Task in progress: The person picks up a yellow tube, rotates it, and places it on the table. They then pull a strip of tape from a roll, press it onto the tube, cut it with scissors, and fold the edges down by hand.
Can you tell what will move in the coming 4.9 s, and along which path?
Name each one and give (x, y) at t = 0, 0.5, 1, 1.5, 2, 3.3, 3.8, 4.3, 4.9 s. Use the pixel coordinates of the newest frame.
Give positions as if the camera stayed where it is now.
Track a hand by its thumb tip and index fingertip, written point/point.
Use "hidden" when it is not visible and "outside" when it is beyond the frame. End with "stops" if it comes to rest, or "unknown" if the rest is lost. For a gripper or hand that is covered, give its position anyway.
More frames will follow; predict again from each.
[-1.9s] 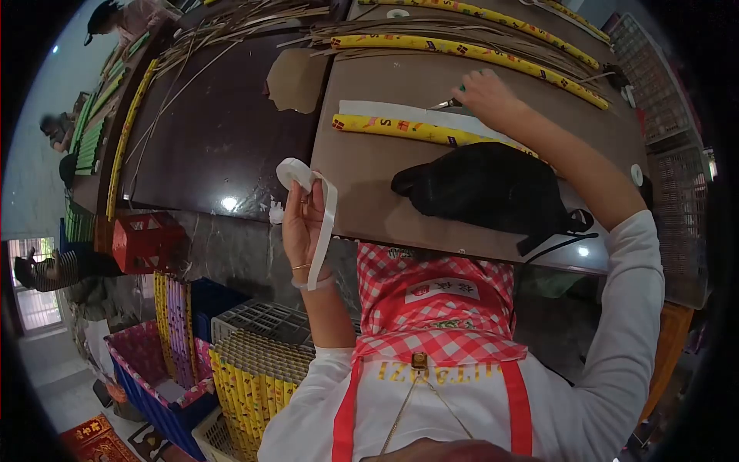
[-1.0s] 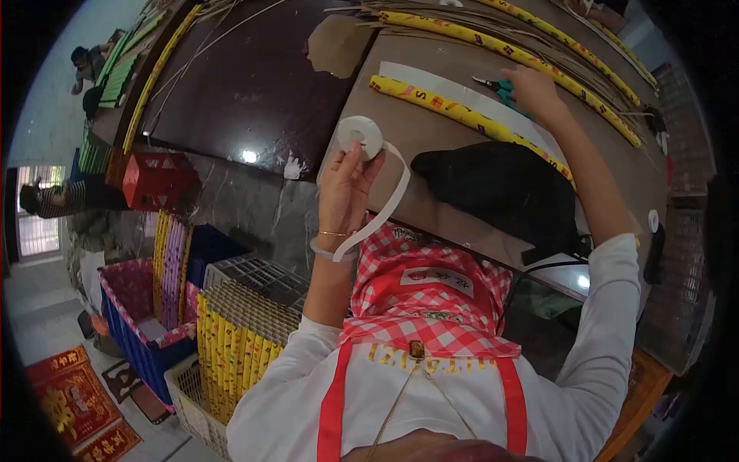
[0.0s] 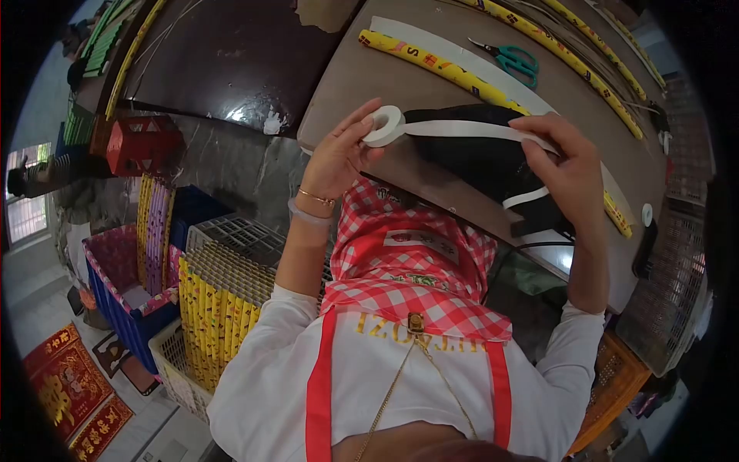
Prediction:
white tape roll with a loose tail: (383, 126) (386, 114) (371, 123) (333, 113) (353, 125) (327, 93) hidden outside (165, 16)
left hand: (364, 119)/(377, 104) (387, 133)/(386, 109) (390, 136)/(373, 124) (360, 122)/(347, 122) (388, 141)/(376, 134) (362, 115)/(364, 90) unknown
right hand: (531, 138)/(521, 122) (579, 165)/(570, 147) (640, 158)/(635, 144) (665, 208)/(666, 202) (642, 196)/(644, 193) (652, 142)/(653, 141) unknown

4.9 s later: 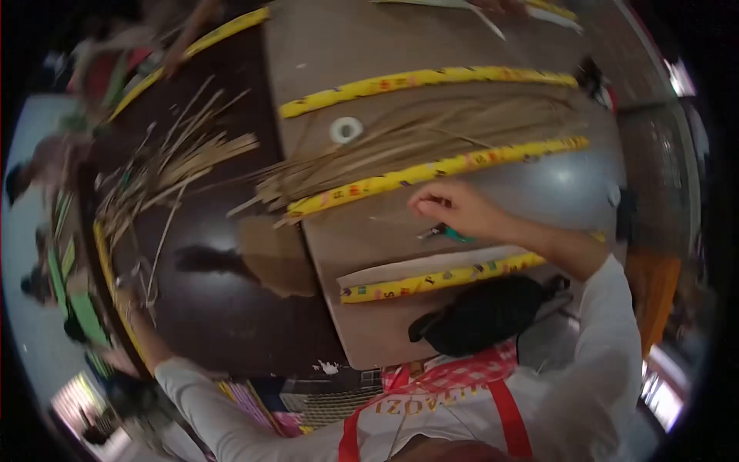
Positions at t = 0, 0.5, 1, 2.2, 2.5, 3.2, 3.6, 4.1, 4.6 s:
white tape roll: (614, 196) (614, 196) (609, 187) (514, 356) (503, 362) (497, 353) (490, 354) (490, 362) (489, 360)
left hand: (129, 275)/(127, 277) (174, 241)/(170, 242) (211, 224)/(203, 207) (501, 347)/(506, 352) (495, 356)/(504, 363) (492, 357)/(498, 363) (482, 362)/(481, 352) (484, 363)/(482, 361) (483, 362)/(481, 359)
right hand: (422, 207)/(413, 205) (601, 199)/(605, 195) (607, 201)/(611, 194) (524, 361)/(532, 359) (510, 366)/(519, 365) (511, 353)/(505, 345) (503, 351)/(499, 343) (498, 360)/(498, 357) (497, 357)/(500, 356)

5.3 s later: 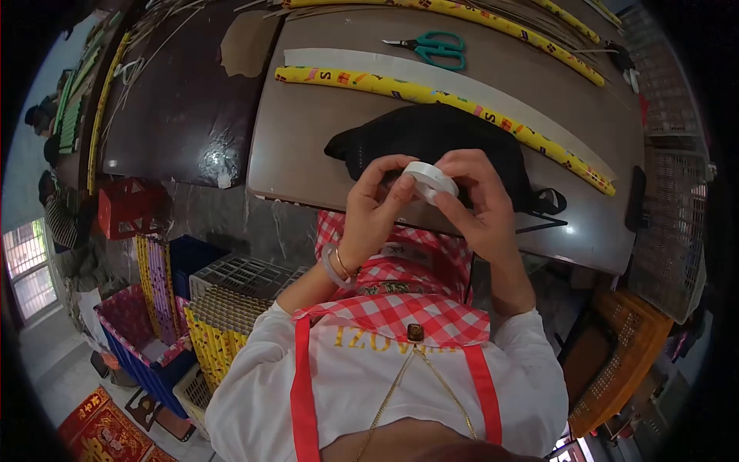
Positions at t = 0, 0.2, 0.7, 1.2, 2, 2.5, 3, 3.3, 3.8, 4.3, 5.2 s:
white tape roll: (430, 184) (448, 175) (455, 191) (474, 151) (430, 67) (433, 63) (593, 139) (638, 180) (637, 188) (638, 178) (613, 156)
teal-handled scissors: (432, 49) (432, 49) (432, 49) (432, 49) (432, 49) (432, 49) (465, 53) (619, 170) (611, 178) (612, 162) (612, 157)
yellow patterned tube with a white paper flap: (461, 104) (461, 104) (461, 104) (461, 104) (437, 120) (431, 129) (455, 130) (461, 126) (465, 122) (472, 126) (456, 119)
left hand: (407, 177)/(410, 163) (404, 181)/(394, 158) (416, 193)/(407, 184) (392, 151)/(387, 135) (359, 65)/(362, 67) (360, 72)/(364, 67) (366, 69)/(374, 62) (371, 67)/(374, 61) (369, 69)/(376, 60) (369, 70)/(375, 60) (358, 102)/(378, 66)
right hand: (440, 202)/(444, 172) (456, 195)/(453, 160) (454, 199)/(436, 157) (449, 150)/(446, 148) (393, 52)/(400, 65) (399, 51)/(403, 63) (495, 63)/(492, 34) (625, 186)/(643, 177) (622, 197)/(637, 185) (626, 178)/(640, 168) (579, 169)/(585, 141)

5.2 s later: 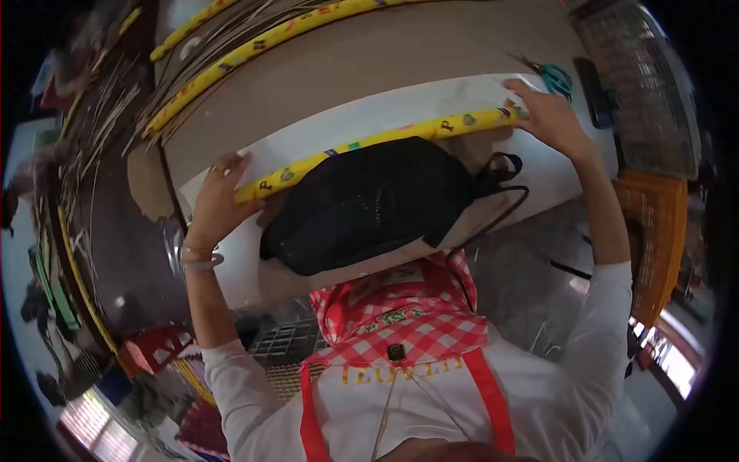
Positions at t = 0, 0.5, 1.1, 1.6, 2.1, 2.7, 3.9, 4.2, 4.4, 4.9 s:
white tape roll: (548, 84) (510, 88) (357, 124) (333, 133) (321, 137) (351, 118) (348, 118) hidden hidden hidden
yellow patterned tube with a white paper flap: (359, 144) (338, 153) (330, 153) stops
left hand: (255, 202)/(250, 157) (260, 202)/(247, 157) (236, 162)/(233, 155) (245, 139)/(254, 140) (232, 143)/(247, 146) (244, 154)/(243, 155) (254, 151)/(247, 153) stops
right hand: (516, 118)/(507, 84) (501, 109)/(496, 75) (311, 100)/(307, 110) (298, 122)/(293, 124) (276, 129)/(268, 130) (312, 122)/(333, 129) (319, 119)/(330, 116) stops

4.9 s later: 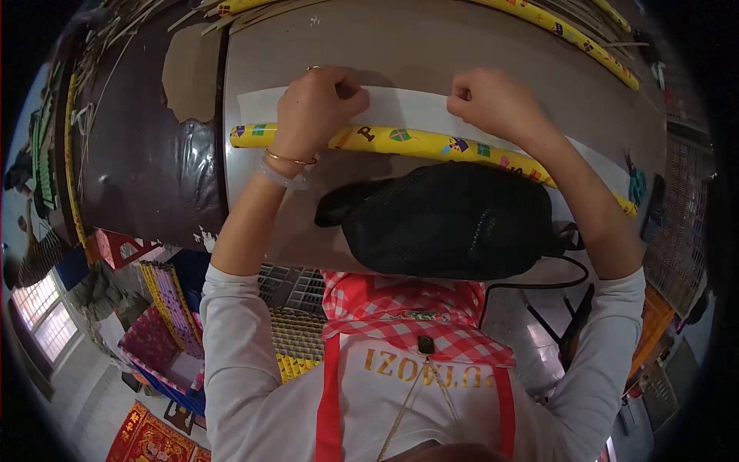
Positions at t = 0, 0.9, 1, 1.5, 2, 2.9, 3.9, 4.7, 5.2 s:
white tape roll: hidden hidden hidden hidden hidden (476, 119) hidden (528, 121) (605, 175)
left hand: (362, 95)/(352, 92) (361, 94)/(352, 91) (359, 94)/(350, 88) (355, 85)/(340, 84) (346, 78)/(336, 69) (390, 84)/(385, 67) (433, 84)/(428, 76) (432, 90)/(424, 84) (436, 92)/(428, 81)
right hand: (459, 105)/(465, 104) (455, 104)/(462, 106) (455, 103)/(461, 105) (453, 103)/(460, 104) (455, 102)/(461, 104) (451, 102)/(458, 106) (452, 100)/(460, 94) (491, 96)/(509, 99) (584, 151)/(586, 158)

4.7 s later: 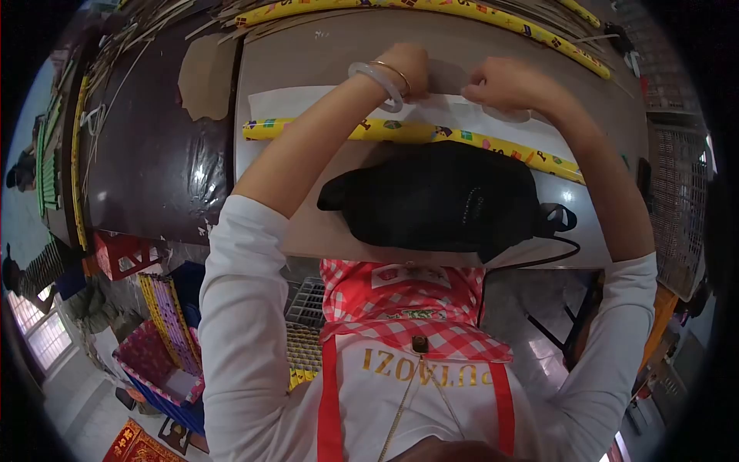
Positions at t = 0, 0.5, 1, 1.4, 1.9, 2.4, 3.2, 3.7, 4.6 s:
white tape roll: (506, 110) (582, 149) (603, 162) hidden hidden hidden hidden hidden (608, 157)
left hand: (420, 91)/(413, 86) (424, 92)/(416, 83) (419, 91)/(416, 72) (419, 91)/(417, 70) (420, 93)/(418, 70) (418, 93)/(421, 70) (443, 106)/(485, 116) (529, 123)/(545, 134) (519, 129)/(529, 131)
right hand: (470, 90)/(488, 93) (559, 129)/(564, 138) (584, 146)/(584, 145) (577, 141)/(580, 142) (572, 139)/(579, 140) (569, 137)/(578, 140) (569, 140)/(580, 139) (567, 142)/(577, 138) (606, 164)/(604, 148)

